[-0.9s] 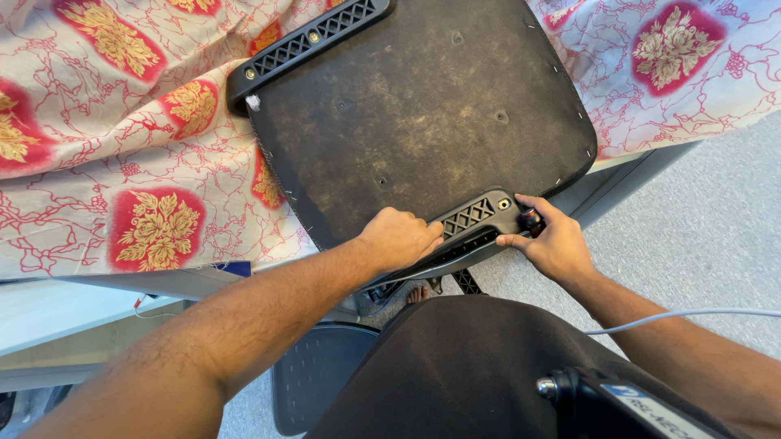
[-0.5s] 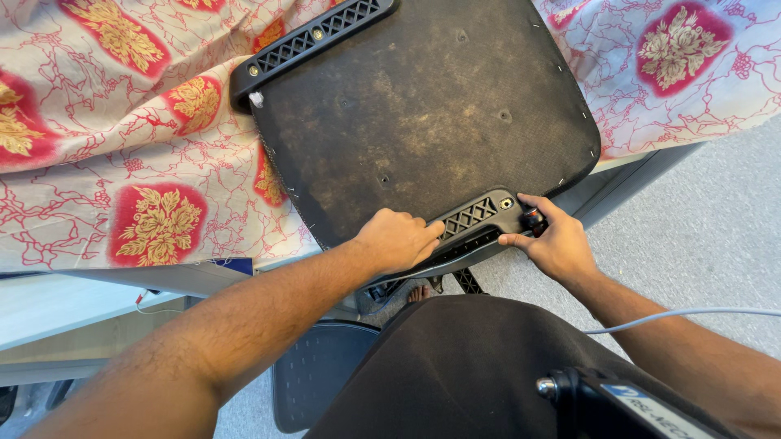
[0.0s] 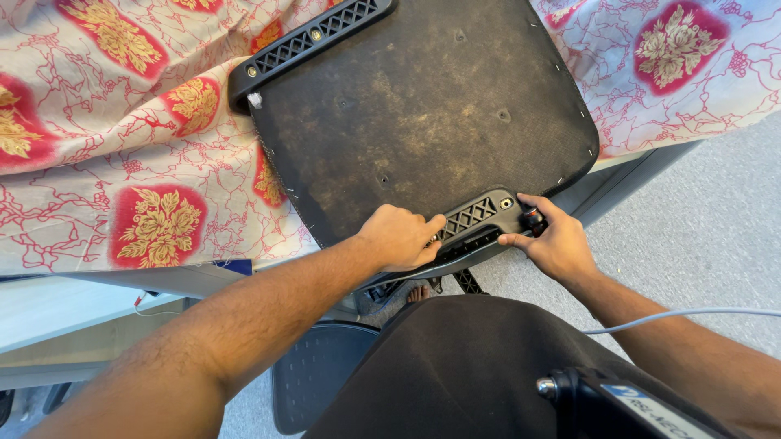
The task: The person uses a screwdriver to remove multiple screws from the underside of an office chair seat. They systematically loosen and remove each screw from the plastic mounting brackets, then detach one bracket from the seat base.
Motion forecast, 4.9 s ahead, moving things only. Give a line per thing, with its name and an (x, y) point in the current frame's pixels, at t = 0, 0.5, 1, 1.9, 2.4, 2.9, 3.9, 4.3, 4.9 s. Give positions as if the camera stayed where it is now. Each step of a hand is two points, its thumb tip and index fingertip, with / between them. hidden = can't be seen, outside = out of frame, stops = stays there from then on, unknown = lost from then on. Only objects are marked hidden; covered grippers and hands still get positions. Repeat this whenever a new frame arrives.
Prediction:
black plastic armrest with lattice bracket: (465, 229) (466, 231) (466, 231) (469, 230) (452, 237) (441, 242) (470, 323) (411, 337) (384, 348)
screwdriver with black and red handle: (533, 221) (532, 222) (532, 222) (534, 221) (535, 220) (534, 220) (500, 316) (470, 320) (444, 326)
bunch of brass screws: hidden hidden hidden hidden (388, 242) (329, 280) (221, 375) outside (224, 411)
left hand: (438, 242)/(429, 228) (444, 244)/(422, 235) (440, 242)/(422, 235) (444, 235)/(427, 244) (392, 226)/(401, 242) (343, 245)/(358, 245) (302, 299)/(320, 275) (296, 331)/(310, 311) (300, 310)/(308, 306)
right hand: (499, 243)/(521, 198) (498, 244)/(520, 199) (499, 244)/(519, 200) (499, 244)/(521, 200) (499, 244)/(521, 199) (498, 246)/(525, 203) (485, 344)/(496, 336) (448, 348)/(458, 338) (422, 354)/(434, 342)

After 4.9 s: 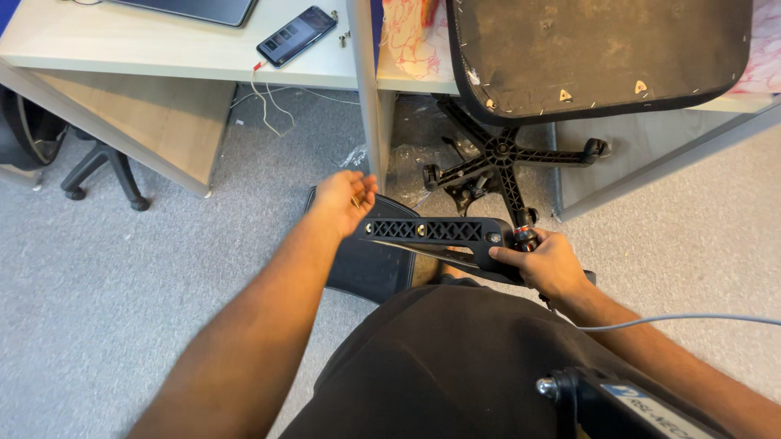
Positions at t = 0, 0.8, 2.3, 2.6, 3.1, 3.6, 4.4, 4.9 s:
black plastic armrest with lattice bracket: (449, 237) (457, 233) (463, 238) (468, 240) (472, 236) (468, 212) (567, 244) (690, 267)
screwdriver with black and red handle: (526, 235) (513, 234) (526, 239) (531, 241) (536, 238) (538, 236) (663, 310) outside
bunch of brass screws: (356, 200) hidden (318, 15) (318, 15) (318, 15) (318, 15) hidden hidden
left hand: (355, 175)/(362, 175) (338, 62)/(346, 62) (330, 96)/(324, 88) (340, 77)/(330, 78) (354, 245)/(353, 244) (382, 186)/(402, 212) (504, 237)/(506, 248) (652, 251)/(636, 237)
right hand: (493, 253)/(503, 248) (485, 253)/(501, 251) (498, 258)/(509, 258) (501, 259)/(511, 260) (506, 257)/(515, 255) (501, 245)/(510, 234) (625, 301)/(628, 298) (767, 393)/(759, 408)

